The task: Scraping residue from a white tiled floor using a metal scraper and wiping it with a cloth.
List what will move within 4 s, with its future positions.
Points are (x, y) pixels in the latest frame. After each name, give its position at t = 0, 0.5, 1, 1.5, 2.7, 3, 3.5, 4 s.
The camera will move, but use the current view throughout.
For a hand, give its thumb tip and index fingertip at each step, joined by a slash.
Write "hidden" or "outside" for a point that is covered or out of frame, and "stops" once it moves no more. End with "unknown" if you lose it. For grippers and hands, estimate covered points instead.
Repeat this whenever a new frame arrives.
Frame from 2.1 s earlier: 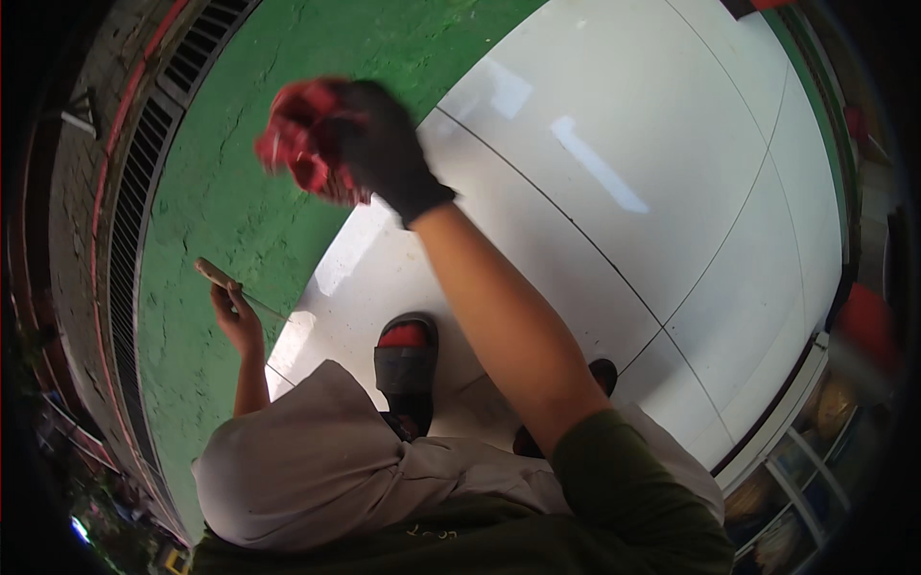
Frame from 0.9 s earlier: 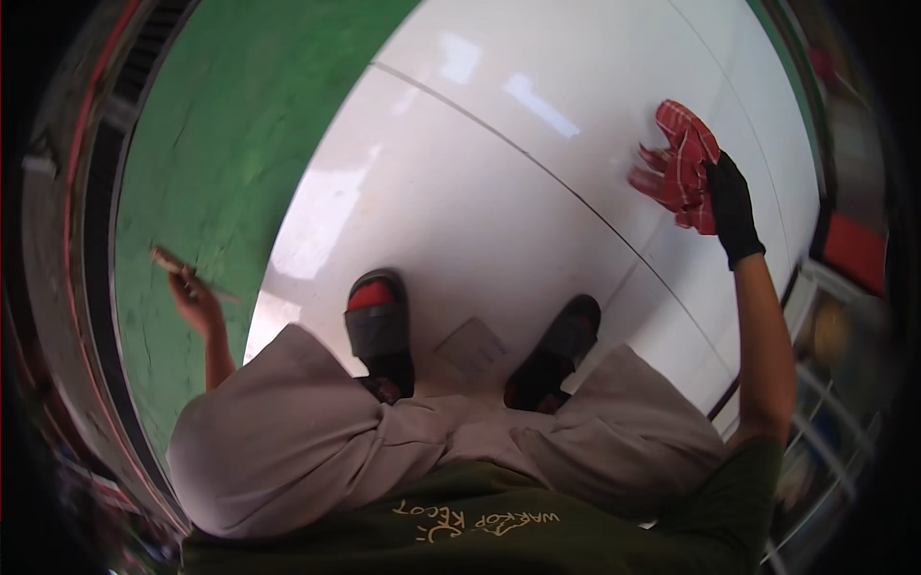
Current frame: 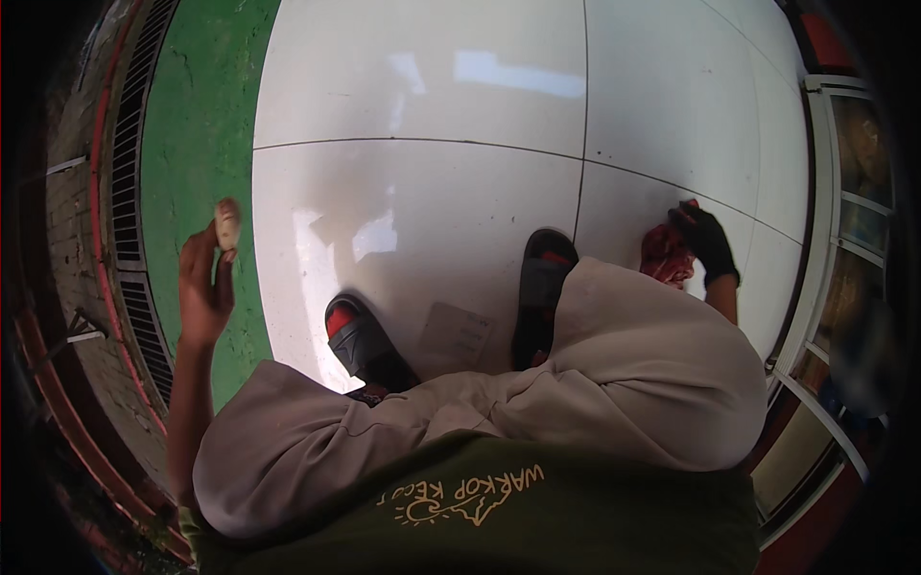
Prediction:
red checked cloth: (665, 252) (676, 211) stops
metal scraper with wooden handle: (227, 233) (489, 249) (480, 197) (457, 197) (435, 188) (430, 189) (398, 208) (382, 208)
left hand: (229, 250)/(224, 220) (486, 264)/(515, 238) (464, 209)/(458, 179) (442, 201)/(432, 160) (409, 195)/(403, 158) (402, 197)/(397, 158) (390, 201)/(388, 165) (373, 194)/(380, 161)
right hand: (674, 219)/(679, 209) (528, 256)/(512, 252) (504, 228)/(490, 206) (462, 204)/(453, 213) (436, 193)/(432, 201) (435, 206)/(427, 217) (388, 219)/(387, 223) (363, 229)/(359, 217)

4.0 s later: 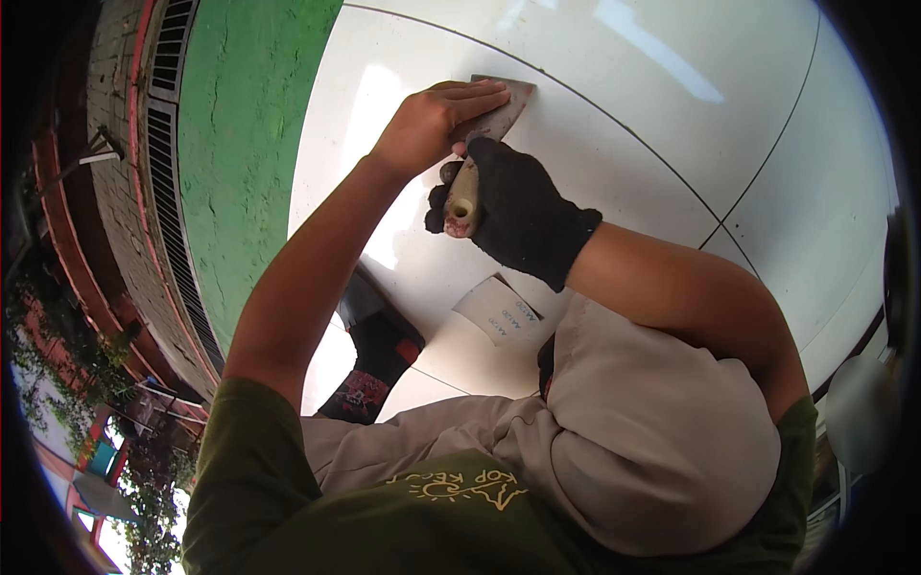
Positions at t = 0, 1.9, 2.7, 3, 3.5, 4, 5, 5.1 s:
metal scraper with wooden handle: (479, 144) (399, 83) (395, 77) (408, 85) (365, 65) (598, 226) (608, 236) (610, 234)
left hand: (473, 115)/(502, 82) (399, 80)/(399, 42) (395, 72)/(388, 37) (395, 81)/(393, 46) (350, 64)/(344, 39) (556, 219)/(565, 177) (580, 206)/(599, 172) (580, 201)/(600, 167)
right hand: (445, 165)/(445, 143) (395, 126)/(376, 114) (424, 128)/(407, 118) (431, 130)/(408, 111) (359, 78)/(371, 64) (598, 250)/(598, 198) (607, 215)/(605, 207) (607, 211)/(605, 202)

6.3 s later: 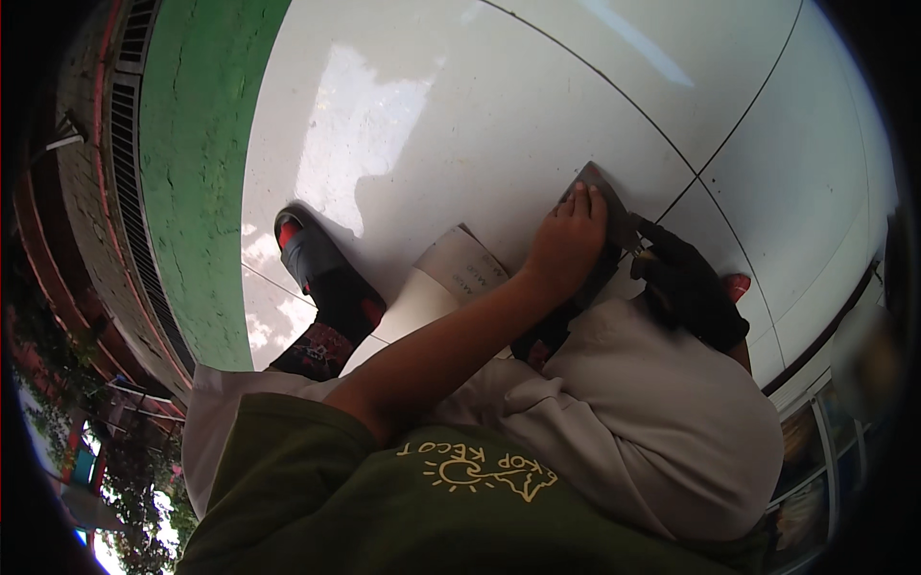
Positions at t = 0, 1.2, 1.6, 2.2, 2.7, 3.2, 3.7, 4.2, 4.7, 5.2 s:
metal scraper with wooden handle: (626, 234) (616, 214) (585, 201) (518, 156) (449, 146) (427, 174) (373, 249) (371, 256) (353, 213) (357, 224)
left hand: (579, 227)/(588, 186) (564, 212)/(564, 171) (534, 192)/(533, 150) (477, 159)/(469, 119) (425, 156)/(405, 125) (402, 171)/(391, 143) (341, 252)/(346, 222) (348, 237)/(351, 213) (351, 207)/(345, 178) (350, 203)/(351, 183)
right hand: (639, 262)/(629, 219) (576, 207)/(565, 174) (598, 225)/(583, 178) (523, 187)/(518, 153) (438, 168)/(442, 140) (398, 186)/(402, 167) (365, 259)/(373, 232) (351, 264)/(367, 237) (336, 240)/(350, 223) (332, 240)/(346, 219)

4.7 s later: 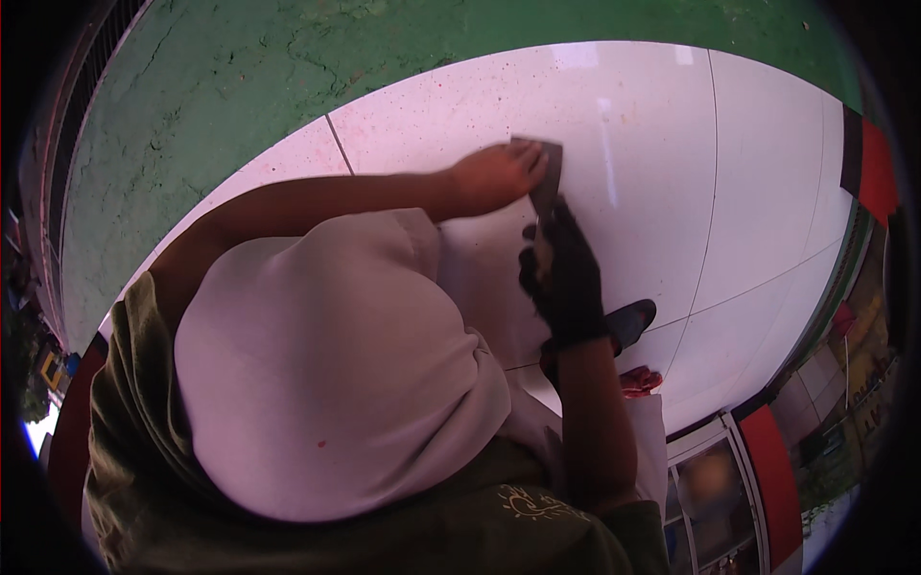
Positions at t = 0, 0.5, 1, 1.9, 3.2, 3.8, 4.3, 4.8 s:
metal scraper with wooden handle: (544, 206) (537, 216) (536, 208) (515, 186) (507, 167) (509, 144) (514, 164) (528, 208)
left hand: (515, 186)/(539, 163) (518, 182)/(532, 168) (511, 178)/(532, 157) (483, 158)/(503, 136) (480, 136)/(499, 115) (483, 129)/(500, 107) (486, 147)/(512, 122) (506, 177)/(533, 154)
right hand: (551, 229)/(542, 214) (546, 226)/(543, 208) (546, 220)/(540, 204) (521, 196)/(511, 185) (517, 172)/(506, 162) (517, 159)/(509, 139) (527, 171)/(517, 156) (545, 203)/(535, 191)

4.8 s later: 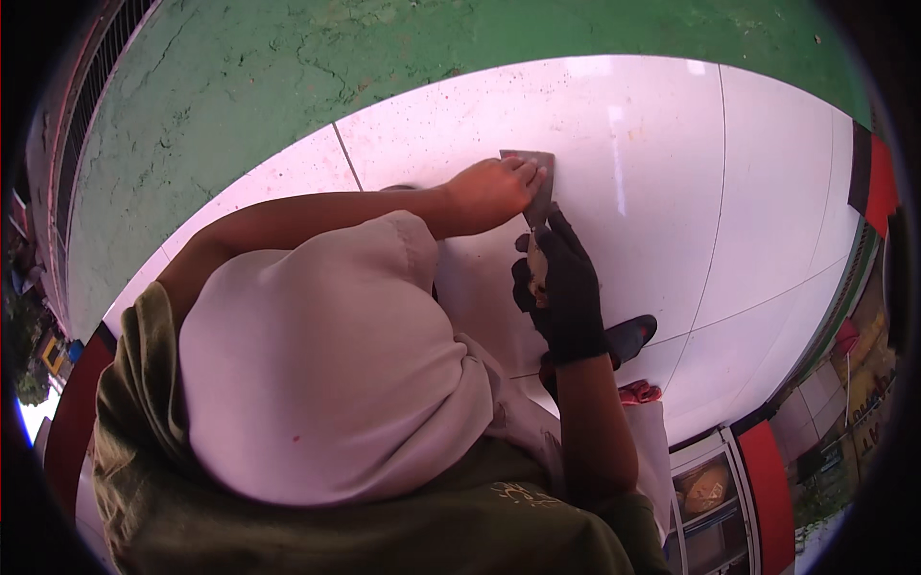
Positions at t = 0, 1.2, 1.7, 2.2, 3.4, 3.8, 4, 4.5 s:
metal scraper with wooden handle: (535, 218) (552, 171) (544, 141) (527, 146) (502, 167) (489, 168) (481, 181) (458, 170)
left hand: (515, 186)/(543, 164) (522, 133)/(545, 108) (512, 124)/(530, 103) (494, 120)/(513, 96) (476, 143)/(499, 112) (463, 143)/(485, 112) (458, 156)/(481, 124) (440, 143)/(458, 114)
right hand: (552, 215)/(542, 202) (567, 169)/(553, 160) (557, 147)/(541, 141) (536, 142)/(521, 143) (507, 172)/(502, 156) (492, 177)/(484, 164) (484, 186)/(478, 170) (453, 178)/(459, 156)

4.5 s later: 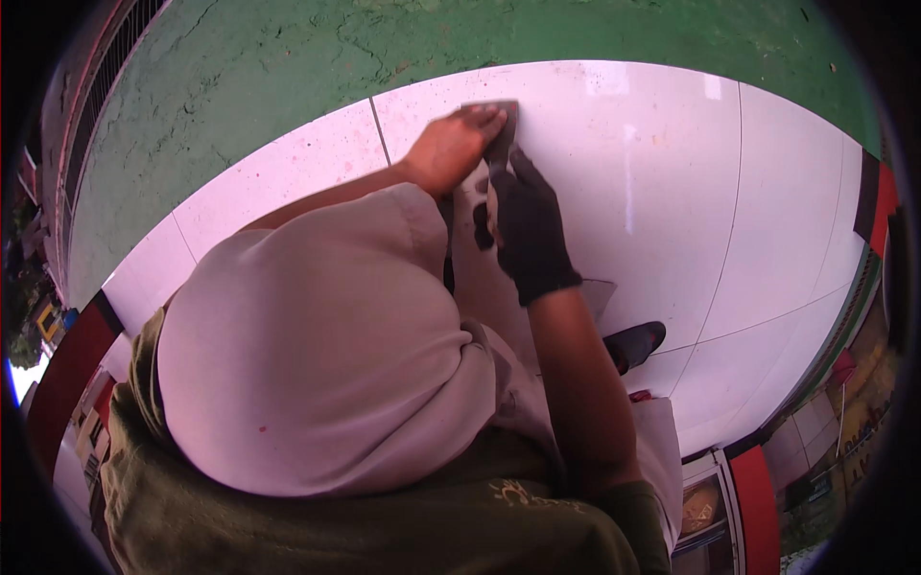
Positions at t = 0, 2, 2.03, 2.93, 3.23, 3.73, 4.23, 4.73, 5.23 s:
metal scraper with wooden handle: (497, 162) (472, 145) (470, 152) (517, 104) (509, 126) (497, 132) (497, 127) (510, 139) (504, 152)
left hand: (479, 135)/(499, 109) (457, 129)/(481, 103) (459, 136)/(483, 109) (407, 52)/(410, 27) (428, 57)/(431, 38) (470, 57)/(473, 52) (445, 43)/(440, 50) (414, 27)/(414, 25) (455, 111)/(481, 97)
right hand: (496, 167)/(499, 148) (449, 166)/(461, 161) (449, 173)/(461, 168) (523, 119)/(523, 101) (517, 137)/(505, 132) (521, 155)/(499, 145) (525, 155)/(499, 149) (532, 159)/(515, 155) (521, 166)/(509, 173)

